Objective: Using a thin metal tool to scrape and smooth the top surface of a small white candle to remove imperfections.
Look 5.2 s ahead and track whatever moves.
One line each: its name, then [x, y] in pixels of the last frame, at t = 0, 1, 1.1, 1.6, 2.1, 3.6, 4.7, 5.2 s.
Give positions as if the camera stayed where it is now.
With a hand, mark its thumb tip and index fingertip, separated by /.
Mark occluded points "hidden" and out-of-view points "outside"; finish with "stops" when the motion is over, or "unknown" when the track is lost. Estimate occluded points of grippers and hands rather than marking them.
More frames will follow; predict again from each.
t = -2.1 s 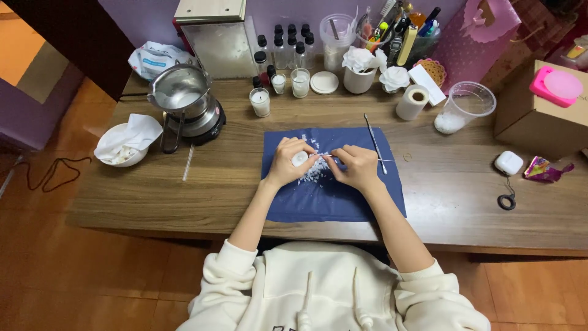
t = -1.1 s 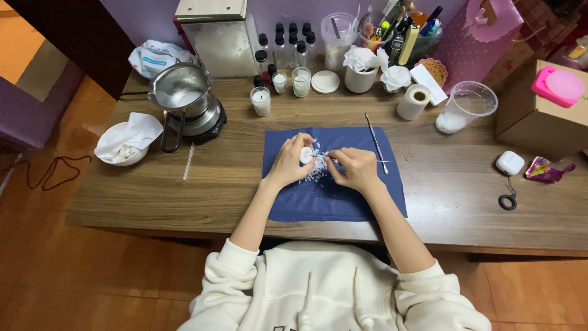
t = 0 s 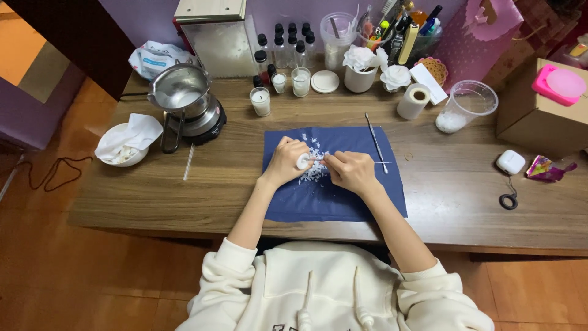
small white candle: [303, 161] [304, 165] [304, 164] [305, 163] [292, 156] [303, 164] [293, 157] [289, 153]
left hand: [316, 161]/[305, 159] [319, 167]/[310, 168] [319, 167]/[310, 167] [323, 167]/[314, 167] [315, 151]/[312, 151] [318, 163]/[307, 165] [315, 151]/[311, 149] [307, 145]/[306, 148]

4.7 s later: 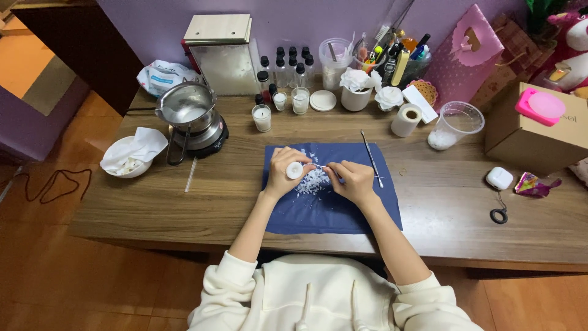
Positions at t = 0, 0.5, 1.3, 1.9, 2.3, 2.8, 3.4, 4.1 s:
small white candle: [294, 170] [290, 166] [306, 167] [302, 170] [303, 173] [307, 180] [303, 174] [297, 167]
left hand: [315, 164]/[311, 162] [308, 159]/[306, 161] [308, 168]/[308, 162] [308, 164]/[306, 166] [309, 167]/[306, 169] [314, 179]/[311, 179] [320, 174]/[315, 173] [314, 164]/[312, 163]

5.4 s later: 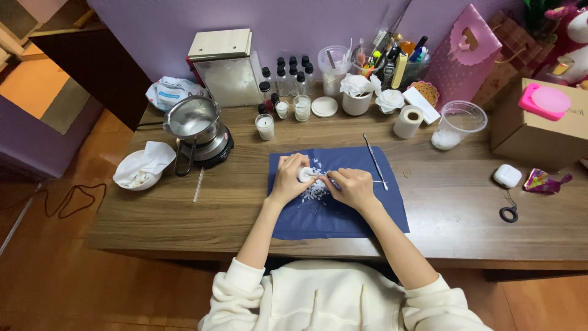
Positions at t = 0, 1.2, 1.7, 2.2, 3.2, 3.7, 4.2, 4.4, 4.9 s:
small white candle: [305, 174] [302, 178] [303, 182] [301, 177] [300, 177] [300, 183] [301, 185] [301, 185] [295, 177]
left hand: [317, 177]/[306, 170] [311, 175]/[306, 176] [313, 186]/[307, 183] [310, 180]/[306, 177] [308, 178]/[304, 176] [308, 186]/[302, 182] [312, 184]/[306, 184] [313, 184]/[306, 185] [309, 168]/[302, 177]
right hand: [325, 176]/[330, 177] [324, 181]/[327, 181] [324, 182]/[328, 184] [322, 182]/[326, 182] [322, 181]/[325, 181] [320, 184]/[322, 185] [321, 186]/[324, 189] [319, 186]/[323, 190] [319, 180]/[319, 183]

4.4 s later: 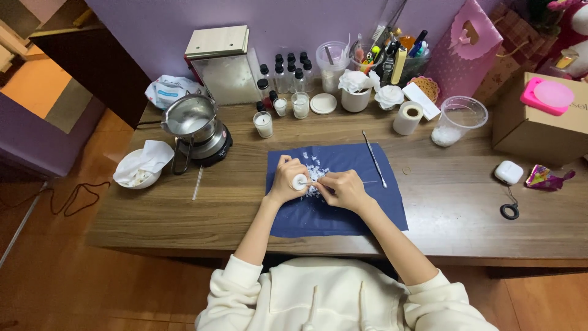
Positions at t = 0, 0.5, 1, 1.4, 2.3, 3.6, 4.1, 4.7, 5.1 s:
small white candle: [300, 182] [293, 174] [297, 168] [297, 171] [300, 176] [294, 173] [297, 170] [300, 171] [300, 175]
thin metal scraping tool: [339, 183] [335, 181] [345, 177] [345, 179] [341, 182] [349, 172] [347, 173] [345, 175] [342, 179]
left hand: [311, 181]/[304, 182] [306, 165]/[300, 175] [310, 165]/[306, 158] [309, 164]/[300, 169] [308, 167]/[301, 174] [313, 165]/[312, 165] [310, 168]/[298, 163] [310, 175]/[304, 170] [312, 173]/[304, 173]
right hand: [317, 183]/[321, 187] [316, 177]/[317, 180] [319, 173]/[320, 171] [321, 176]/[323, 173] [318, 180]/[322, 184] [326, 169]/[331, 171] [327, 169]/[327, 169] [324, 172]/[321, 173] [323, 176]/[320, 177]

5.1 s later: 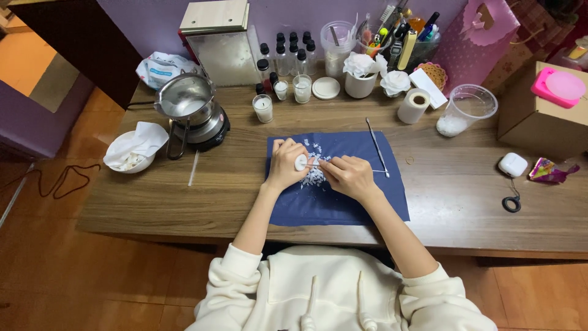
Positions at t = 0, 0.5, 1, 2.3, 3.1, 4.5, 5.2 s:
thin metal scraping tool: [345, 168] [341, 171] [344, 167] [343, 173] [346, 170] [356, 163] [349, 162]
left hand: [313, 161]/[305, 161] [309, 151]/[302, 156] [313, 152]/[305, 153] [310, 151]/[304, 154] [311, 164]/[310, 165] [317, 157]/[315, 156] [316, 164]/[318, 154]

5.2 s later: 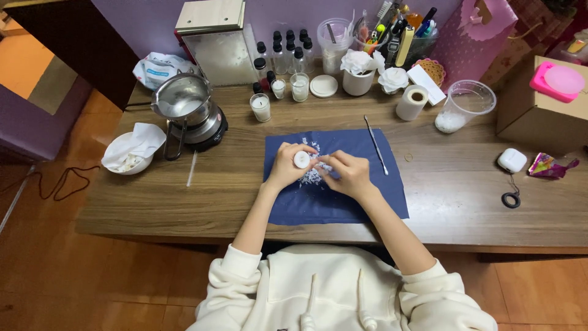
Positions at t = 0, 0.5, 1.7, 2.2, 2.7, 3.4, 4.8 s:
small white candle: [301, 160] [310, 160] [303, 151] [303, 152] [304, 156] [305, 160] [288, 148]
thin metal scraping tool: [347, 160] [347, 166] [357, 159] [357, 159] [352, 170] [347, 176] [357, 186]
left hand: [315, 163]/[316, 153] [318, 170]/[311, 144] [307, 156]/[307, 146] [304, 156]/[309, 149] [321, 163]/[308, 152] [323, 166]/[308, 156] [296, 141]/[288, 145]
right hand: [320, 164]/[319, 161] [325, 158]/[321, 158] [331, 153]/[334, 154] [333, 152]/[331, 154] [333, 165]/[321, 159] [334, 182]/[328, 171] [336, 174]/[330, 171]

